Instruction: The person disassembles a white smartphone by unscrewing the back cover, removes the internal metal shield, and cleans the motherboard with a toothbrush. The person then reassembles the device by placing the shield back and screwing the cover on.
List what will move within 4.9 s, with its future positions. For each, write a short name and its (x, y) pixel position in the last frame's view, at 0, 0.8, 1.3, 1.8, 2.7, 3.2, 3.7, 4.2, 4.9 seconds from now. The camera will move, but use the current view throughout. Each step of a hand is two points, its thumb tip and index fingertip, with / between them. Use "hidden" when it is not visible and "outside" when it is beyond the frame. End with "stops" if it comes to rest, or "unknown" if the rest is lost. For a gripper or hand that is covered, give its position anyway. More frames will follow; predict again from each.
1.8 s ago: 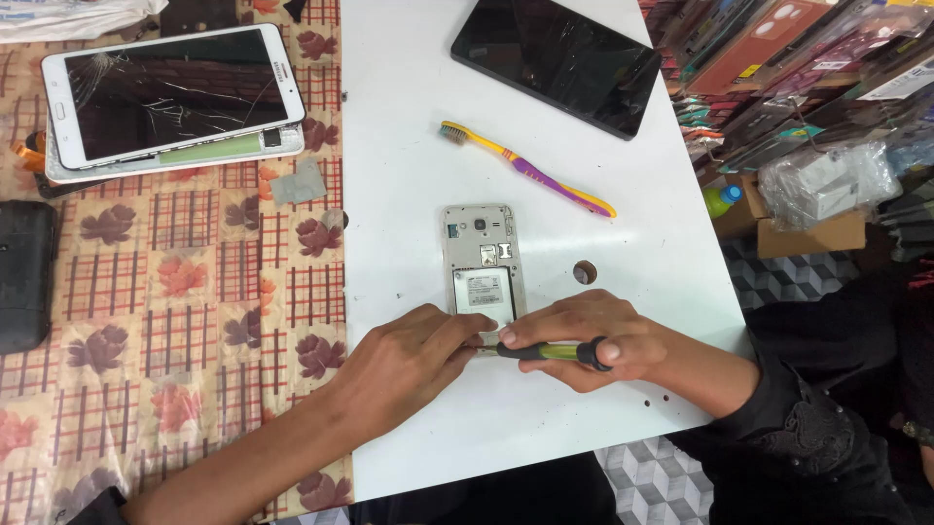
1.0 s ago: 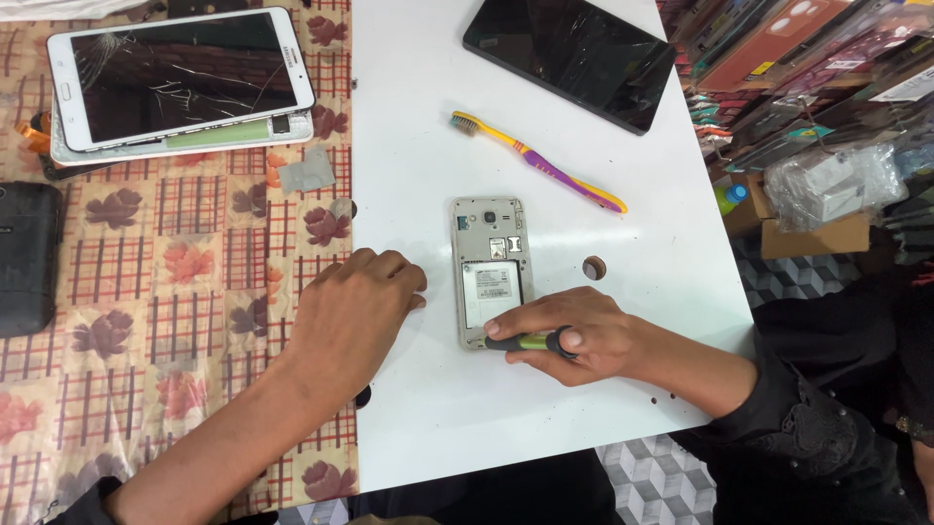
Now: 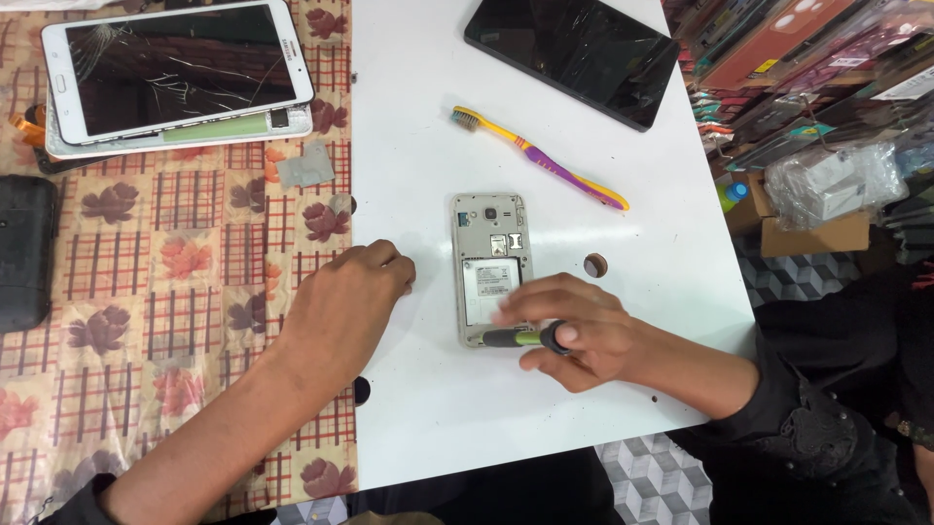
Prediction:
green and black screwdriver: (525, 337) (530, 350) (523, 345) (515, 340) (519, 341) (531, 352) (577, 322) (580, 341) (574, 349)
left hand: (376, 295)/(395, 284) (436, 335)/(451, 326) (439, 338)/(457, 327) (438, 337)/(448, 331) (435, 339)/(453, 328) (439, 337)/(456, 323) (459, 333)/(456, 319) (481, 336)/(467, 321) (474, 332)/(461, 330)
right hand: (524, 361)/(555, 324) (502, 358)/(550, 336) (518, 333)/(537, 338) (515, 349)/(544, 330) (521, 341)/(539, 328) (496, 364)/(546, 357) (533, 329)/(600, 326) (535, 356)/(568, 345) (537, 377)/(549, 344)

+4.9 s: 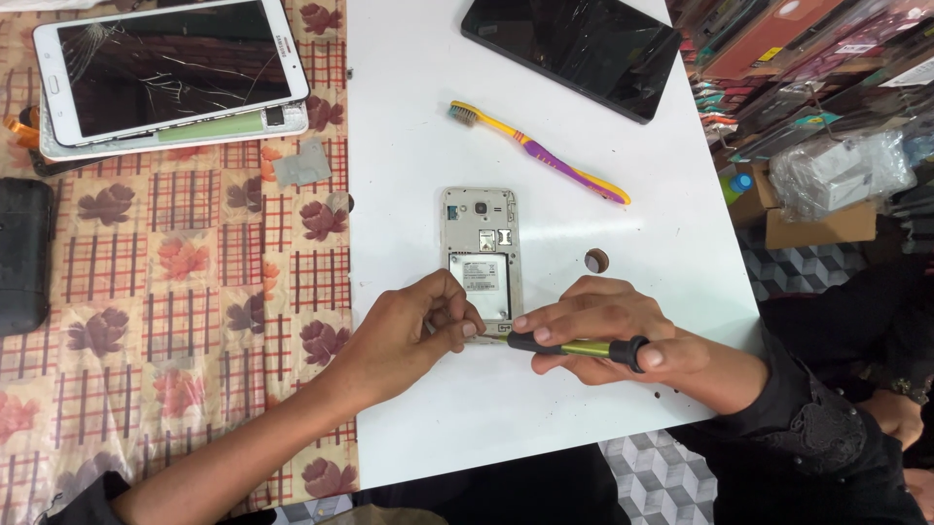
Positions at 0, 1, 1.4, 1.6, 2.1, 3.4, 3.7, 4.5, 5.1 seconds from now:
green and black screwdriver: (574, 347) (574, 350) (578, 323) (572, 324) (566, 325) (550, 315) (550, 318) (557, 320) (557, 302)
left hand: (472, 330)/(459, 328) (475, 329)/(469, 318) (471, 319)/(475, 309) stops
right hand: (536, 375)/(548, 342) (609, 363)/(546, 350) (561, 340)/(608, 313) (557, 341)/(594, 310) (550, 342)/(585, 315) (545, 363)/(559, 304) (537, 350)/(560, 299) (535, 353)/(571, 301) (556, 324)/(573, 279)

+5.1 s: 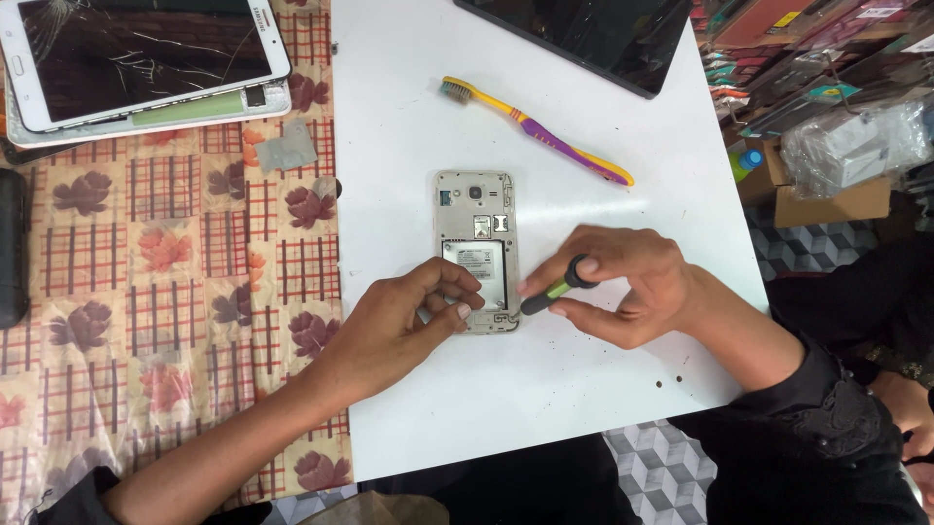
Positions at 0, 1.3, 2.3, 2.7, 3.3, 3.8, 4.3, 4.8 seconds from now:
green and black screwdriver: (556, 289) (550, 322) (548, 319) (545, 315) (585, 219) (560, 244) (554, 252) (551, 243)
white smartphone with open back: (476, 252) (473, 251) (473, 253) (470, 253) (478, 272) stops
left hand: (462, 316)/(469, 294) (466, 313)/(469, 295) (464, 317)/(470, 296) (463, 316)/(469, 296) (479, 370)/(484, 337) (477, 370)/(482, 339) (478, 370)/(483, 339) (484, 367)/(489, 334)
right hand: (555, 311)/(571, 266) (532, 346)/(562, 315) (541, 331)/(559, 301) (535, 335)/(539, 292) (551, 248)/(637, 182) (532, 276)/(593, 220) (533, 278)/(577, 227) (544, 263)/(569, 219)

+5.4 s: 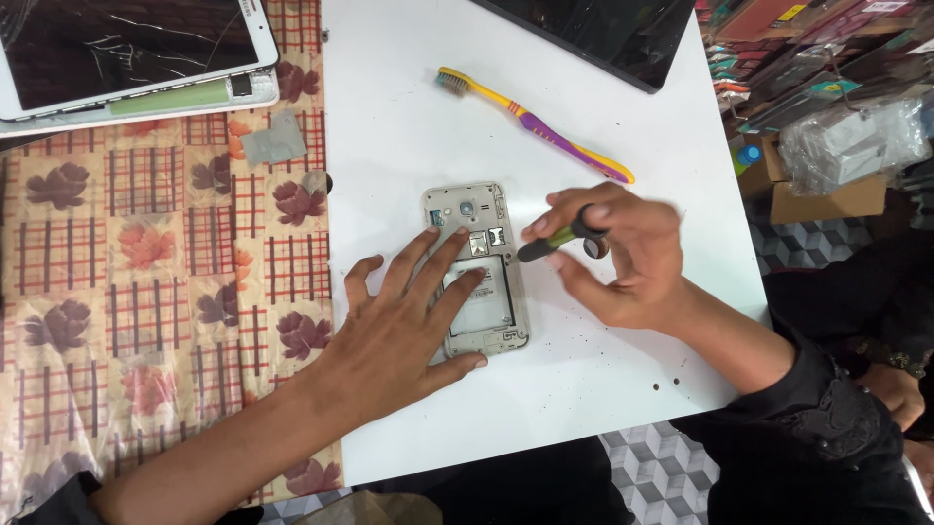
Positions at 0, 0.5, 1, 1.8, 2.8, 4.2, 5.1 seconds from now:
green and black screwdriver: (558, 238) (562, 230) (562, 234) (571, 292) (561, 271) (534, 350) (527, 350)
left hand: (480, 365)/(472, 280) (481, 363)/(473, 278) (482, 363)/(474, 279) (473, 332)/(480, 296) (287, 248)/(307, 222) (458, 339)/(459, 268) (459, 341)/(460, 272)
right hand: (550, 258)/(588, 213) (564, 256)/(603, 211) (546, 254)/(593, 204) (560, 317)/(627, 262) (546, 288)/(599, 243) (531, 383)/(556, 343) (530, 360)/(551, 343)

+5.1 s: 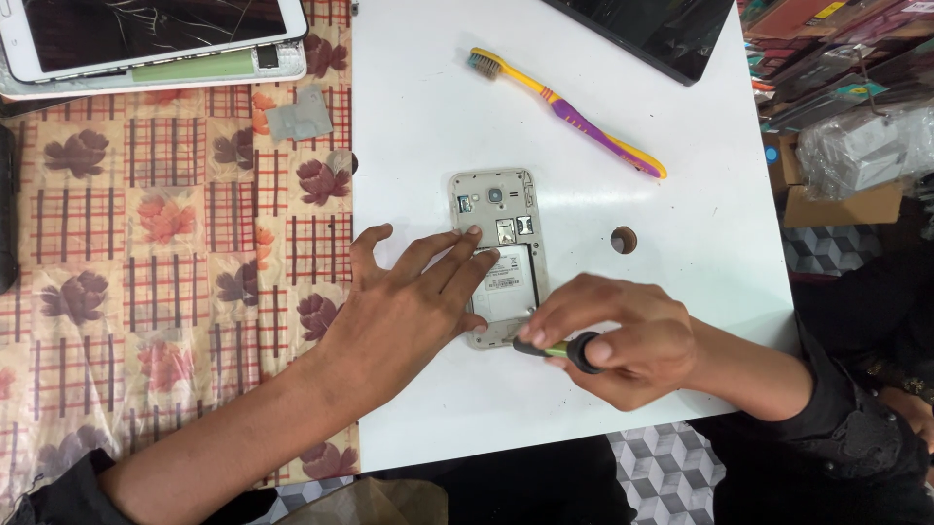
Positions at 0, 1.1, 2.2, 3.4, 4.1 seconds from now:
green and black screwdriver: (555, 349) (563, 357) (568, 357) (574, 363) (559, 379)
left hand: (477, 333)/(482, 263) (476, 334)/(480, 262) (476, 334)/(480, 265) (482, 346)/(484, 316) (469, 353)/(477, 340)
right hand: (553, 358)/(587, 344) (548, 377)/(605, 364) (566, 356)/(596, 352) (537, 368)/(579, 362) (531, 376)/(575, 400)

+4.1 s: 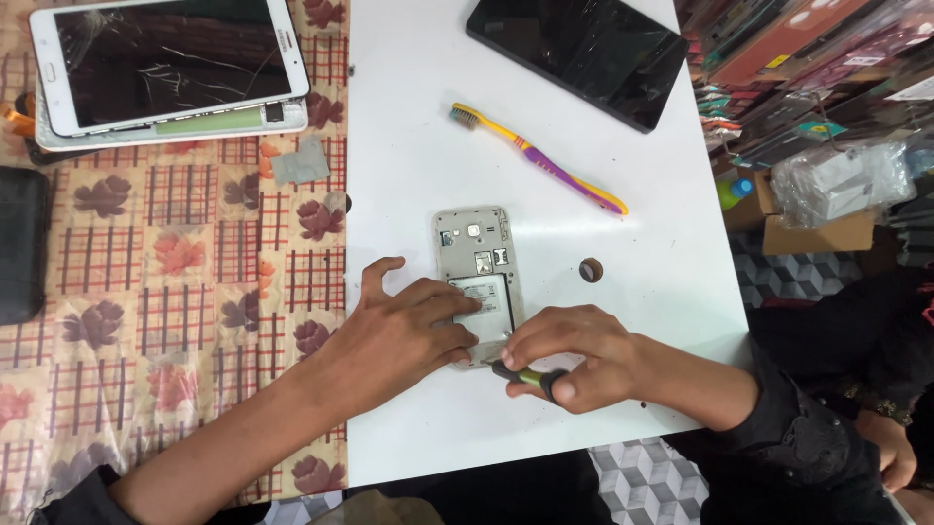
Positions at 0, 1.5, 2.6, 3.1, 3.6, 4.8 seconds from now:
green and black screwdriver: (528, 376) (568, 371) (539, 359) (536, 367) (534, 371) (531, 373)
left hand: (453, 362)/(460, 350) (449, 342)/(458, 342) (414, 285)/(424, 262) (445, 347)/(449, 337) (446, 354)/(447, 336) (455, 382)/(452, 347)
right hand: (507, 379)/(537, 388) (547, 403)/(541, 370) (522, 373)/(553, 352) (517, 375)/(551, 364) (512, 378)/(535, 370) (527, 386)/(554, 387)

